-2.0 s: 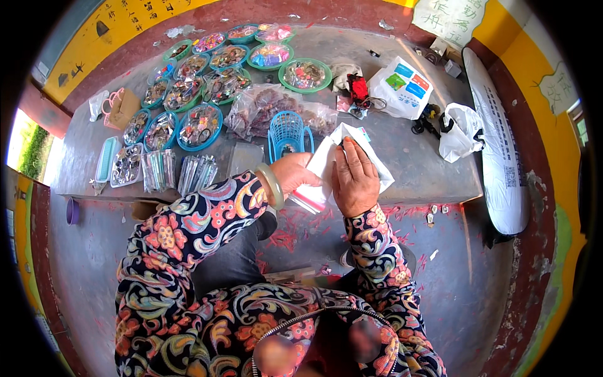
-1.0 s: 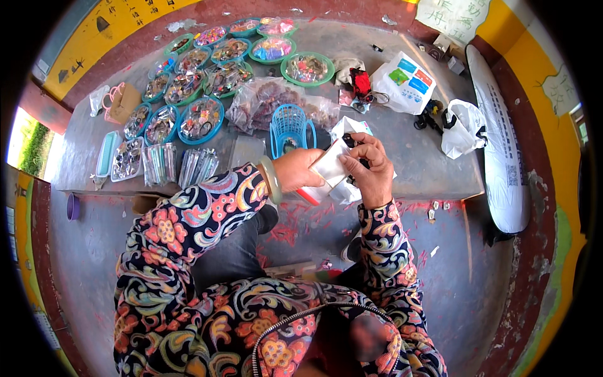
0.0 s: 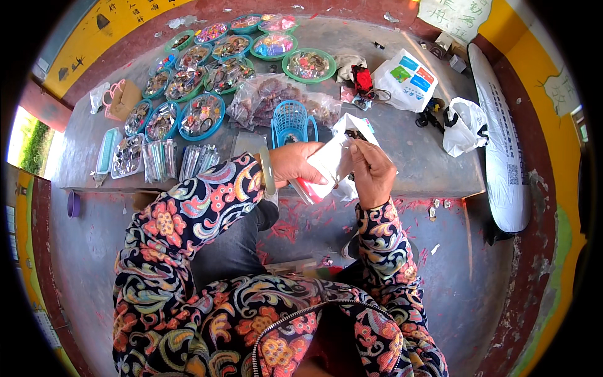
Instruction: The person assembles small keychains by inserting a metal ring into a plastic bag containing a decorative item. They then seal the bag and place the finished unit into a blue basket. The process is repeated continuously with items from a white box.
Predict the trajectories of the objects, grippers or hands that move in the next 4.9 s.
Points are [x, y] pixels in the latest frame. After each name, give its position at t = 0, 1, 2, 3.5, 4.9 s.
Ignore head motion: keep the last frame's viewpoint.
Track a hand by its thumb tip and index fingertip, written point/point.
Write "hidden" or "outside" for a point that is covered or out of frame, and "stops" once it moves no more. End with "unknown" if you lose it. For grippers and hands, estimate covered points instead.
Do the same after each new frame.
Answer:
stack of small plastic bags with white cards and red edge: [322, 171] [320, 164] [253, 161] hidden hidden
small clear self-seal plastic bag: [339, 160] [366, 144] [364, 163] [330, 129] [336, 153]
left hand: [326, 183]/[339, 160] [309, 182]/[324, 160] [246, 165]/[245, 163] [317, 122]/[325, 127] [325, 156]/[330, 156]
right hand: [356, 149]/[356, 142] [394, 139]/[386, 136] [385, 150]/[379, 150] [336, 170]/[335, 158] [339, 167]/[347, 169]

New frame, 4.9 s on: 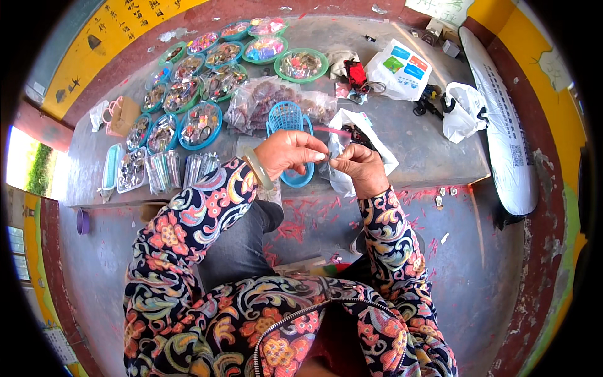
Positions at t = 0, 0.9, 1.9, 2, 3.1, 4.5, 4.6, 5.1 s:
left hand: [318, 154]/[324, 153] [309, 139]/[318, 141] [317, 139]/[326, 147] [319, 140]/[326, 149] [313, 146]/[309, 146] [314, 151]/[321, 153] [314, 150]/[322, 150] [318, 151]/[329, 150]
right hand: [333, 163]/[342, 164] [325, 170]/[338, 171] [343, 160]/[345, 159] [342, 160]/[344, 159] [335, 155]/[330, 158] [350, 141]/[333, 142] [350, 141]/[335, 142] [346, 142]/[328, 142]

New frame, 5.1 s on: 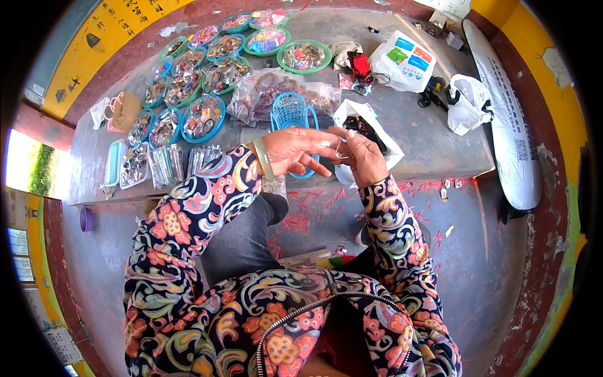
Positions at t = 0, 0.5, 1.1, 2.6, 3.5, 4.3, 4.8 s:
small clear self-seal plastic bag: [337, 148] [338, 145] [336, 145] [335, 137] [317, 146] [312, 144] [307, 151]
left hand: [324, 142]/[336, 141] [323, 140]/[335, 140] [318, 132]/[331, 132] [321, 134]/[330, 128] [312, 156]/[316, 152] [310, 136]/[312, 123] [311, 141]/[317, 147]
right hand: [353, 133]/[334, 132] [356, 130]/[335, 130] [359, 128]/[335, 129] [356, 130]/[353, 131] [334, 153]/[327, 137] [334, 153]/[333, 129] [321, 169]/[312, 141]

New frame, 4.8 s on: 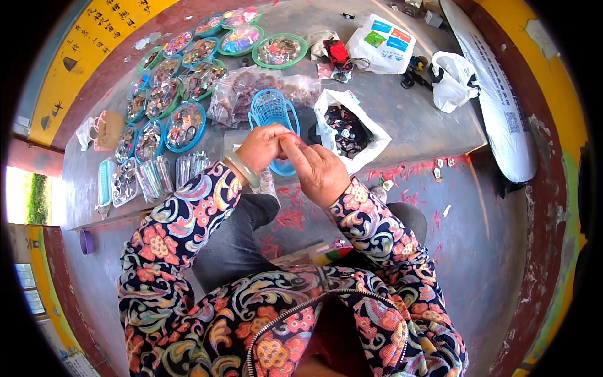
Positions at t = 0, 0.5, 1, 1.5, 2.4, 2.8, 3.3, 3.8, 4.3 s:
small clear self-seal plastic bag: [286, 149] [288, 149] [289, 146] [292, 149] [288, 145] [290, 141] [306, 137] [302, 143] [303, 153]
black elastic ring with decorative charm: hidden hidden hidden hidden [358, 111] [336, 116] [321, 113] [306, 128] [309, 134]
left hand: [290, 138]/[297, 143] [286, 139]/[293, 139] [287, 136]/[294, 135] [292, 140]/[297, 139] [288, 136]/[294, 135] [293, 134]/[296, 134] [301, 137]/[300, 140] [304, 140]/[302, 145] [305, 135]/[314, 137]
right hand: [302, 166]/[289, 138] [320, 142]/[315, 119] [353, 135]/[348, 128] [350, 136]/[349, 134] [362, 97]/[359, 99] [348, 107]/[345, 105] [323, 128]/[322, 121] [316, 131]/[309, 118] [322, 136]/[309, 118]

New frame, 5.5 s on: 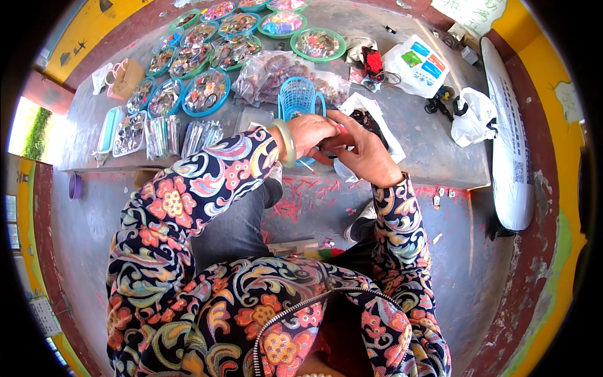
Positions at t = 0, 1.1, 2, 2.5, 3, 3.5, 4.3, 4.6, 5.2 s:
small clear self-seal plastic bag: [329, 146] [335, 126] [344, 121] [340, 124] [336, 127] [336, 129] [333, 134] stops
black elastic ring with decorative charm: [329, 148] [333, 131] [346, 125] [339, 131] [335, 135] [335, 138] [331, 138] [330, 141] hidden
left hand: [339, 132]/[347, 138] [332, 103]/[347, 111] [336, 120]/[340, 117] [331, 109]/[341, 114] [331, 108]/[341, 114] [332, 109]/[342, 113] [335, 122]/[342, 122] [334, 128]/[339, 127] [336, 135]/[338, 134]
right hand: [343, 151]/[332, 114] [352, 122]/[347, 121] [364, 117]/[357, 117] [357, 119]/[352, 121] [354, 119]/[351, 120] [358, 121]/[354, 122] [347, 128]/[349, 119] [344, 131]/[345, 124] [342, 133]/[345, 129]

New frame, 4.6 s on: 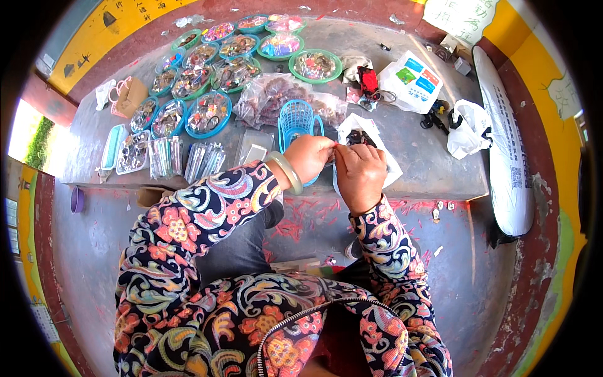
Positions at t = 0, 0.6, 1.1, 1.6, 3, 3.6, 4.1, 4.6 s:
small clear self-seal plastic bag: [332, 156] [332, 160] [331, 161] [330, 160] [329, 159] [338, 163] [340, 147] [337, 161]
left hand: [332, 151]/[337, 150] [334, 158]/[337, 156] [330, 158]/[334, 156] [328, 156]/[332, 154] [327, 140]/[335, 146] [333, 137]/[345, 144] [325, 127]/[338, 130] [331, 143]/[338, 143]
right hand: [341, 154]/[342, 147] [340, 155]/[342, 152] [339, 157]/[342, 154] [340, 154]/[341, 151] [441, 275]/[440, 275] [420, 205]/[416, 198] [352, 146]/[351, 145] [351, 152]/[350, 151]

